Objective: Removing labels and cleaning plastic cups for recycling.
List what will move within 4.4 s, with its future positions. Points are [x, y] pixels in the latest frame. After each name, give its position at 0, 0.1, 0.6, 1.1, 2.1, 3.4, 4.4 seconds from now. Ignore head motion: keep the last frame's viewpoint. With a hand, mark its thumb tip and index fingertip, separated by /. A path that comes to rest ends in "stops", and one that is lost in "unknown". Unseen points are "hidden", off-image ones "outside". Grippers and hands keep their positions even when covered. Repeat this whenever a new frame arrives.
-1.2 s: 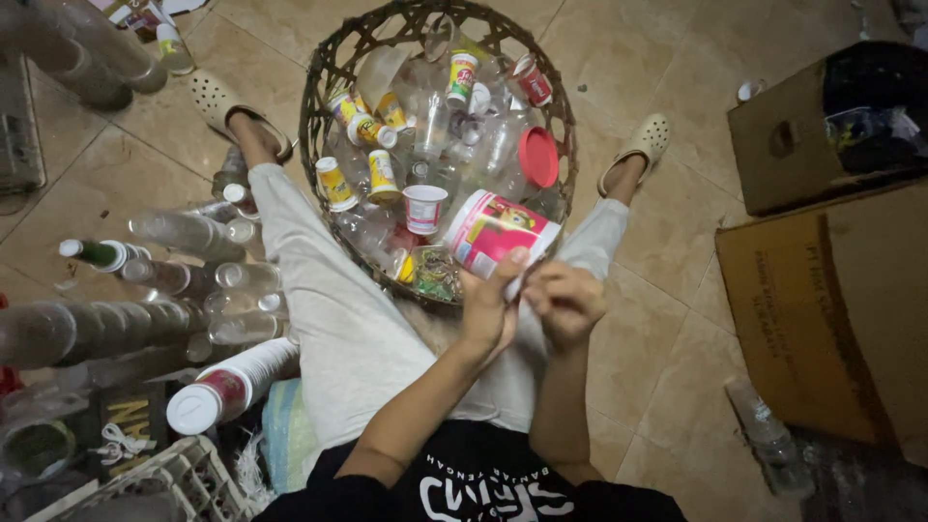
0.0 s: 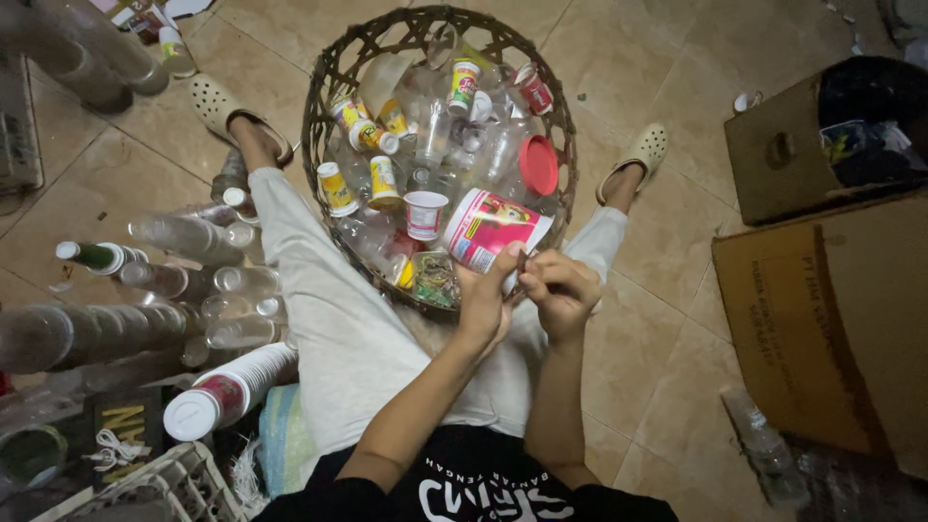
pink and white plastic tub: [497, 235] [496, 234] [486, 227] [461, 215] [458, 216] [443, 226] [474, 226]
small cutter blade: [522, 265] [521, 259] [571, 229] [534, 246] [485, 256] [492, 271] [508, 254]
left hand: [523, 249]/[494, 238] [518, 244]/[485, 233] [510, 239]/[478, 223] [455, 217]/[450, 200] [444, 207]/[455, 204] [476, 235]/[381, 206] [500, 230]/[449, 215]
right hand: [519, 270]/[527, 281] [520, 264]/[527, 277] [571, 234]/[577, 238] [523, 257]/[530, 228] [482, 271]/[482, 251] [491, 287]/[492, 276] [505, 263]/[508, 261]

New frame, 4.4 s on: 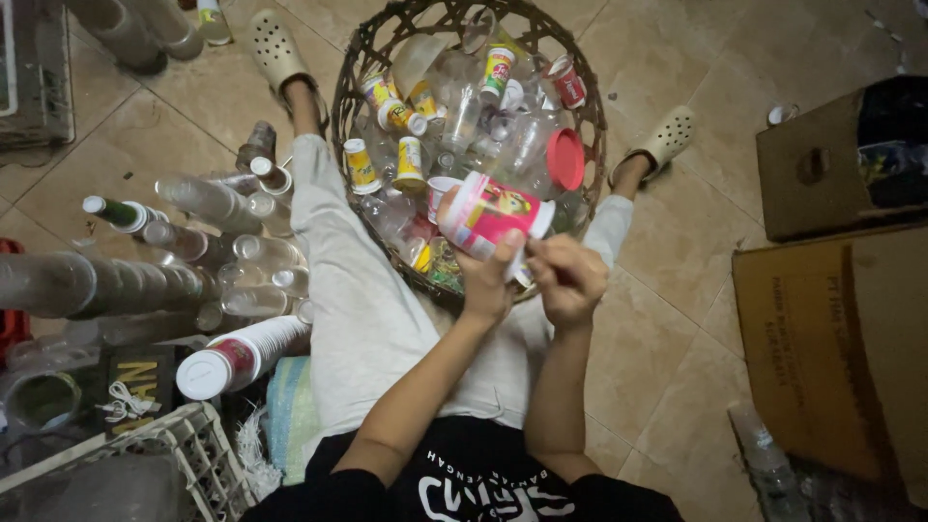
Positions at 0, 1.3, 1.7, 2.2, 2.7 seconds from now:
pink and white plastic tub: [496, 220] [499, 220] [504, 219] [514, 228] [508, 225]
small cutter blade: [528, 251] [517, 259] [520, 259] [567, 232] [549, 247]
left hand: [522, 225]/[471, 208] [513, 230]/[488, 217] [513, 229]/[500, 216] [527, 240]/[512, 228] [517, 251]/[506, 218]
right hand: [525, 259]/[528, 257] [516, 262]/[525, 265] [515, 263]/[523, 264] [554, 250]/[549, 257] [549, 256]/[548, 257]

